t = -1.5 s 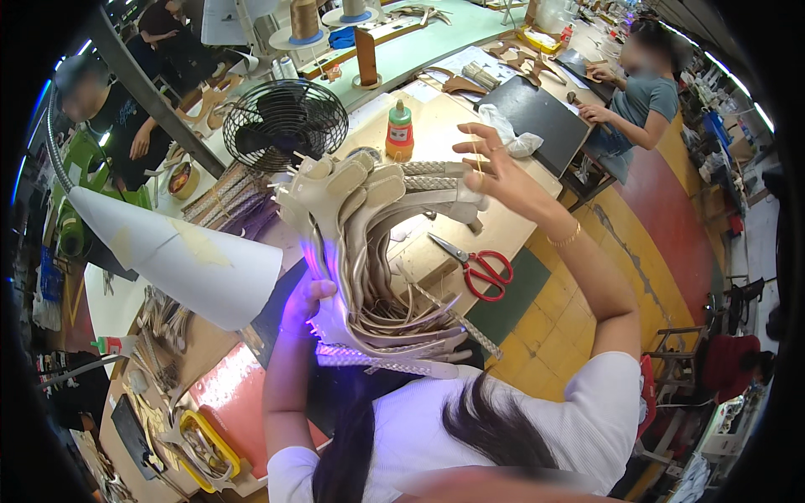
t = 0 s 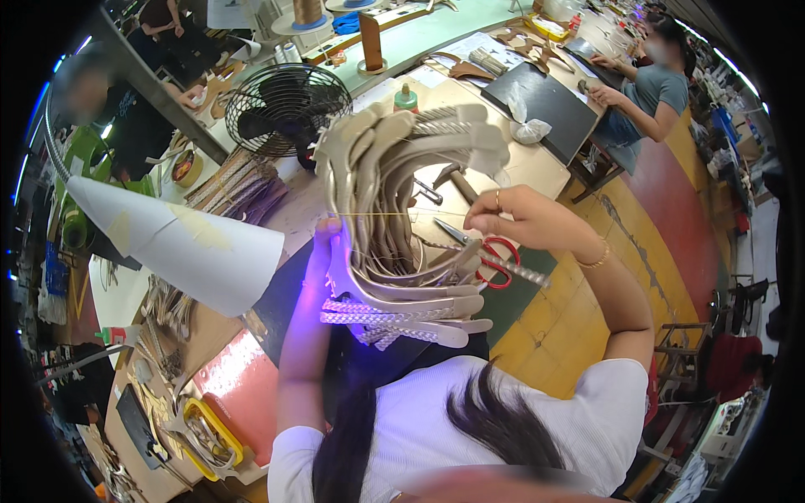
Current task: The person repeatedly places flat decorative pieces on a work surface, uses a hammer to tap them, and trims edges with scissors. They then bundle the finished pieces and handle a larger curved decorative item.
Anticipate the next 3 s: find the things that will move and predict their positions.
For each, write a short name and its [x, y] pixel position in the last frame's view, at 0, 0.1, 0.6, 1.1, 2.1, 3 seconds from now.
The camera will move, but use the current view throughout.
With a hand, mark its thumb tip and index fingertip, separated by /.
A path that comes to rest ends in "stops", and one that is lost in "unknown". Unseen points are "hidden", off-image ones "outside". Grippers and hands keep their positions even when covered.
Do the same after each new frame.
bundle of beige sandal straps: [375, 226] [368, 222] [393, 222] [538, 239] [447, 186] [686, 208]
yellow rubber band: [396, 214] [394, 210] [392, 216] [532, 223] [438, 168] hidden
left hand: [355, 233]/[385, 225] [352, 229]/[383, 222] [342, 227]/[378, 225] [506, 229]/[531, 234] [379, 272]/[398, 278] [655, 164]/[676, 176]
right hand: [473, 227]/[472, 229] [467, 217]/[466, 216] [490, 220]/[479, 229] [527, 231]/[537, 220] [510, 204]/[528, 189] [642, 392]/[639, 391]

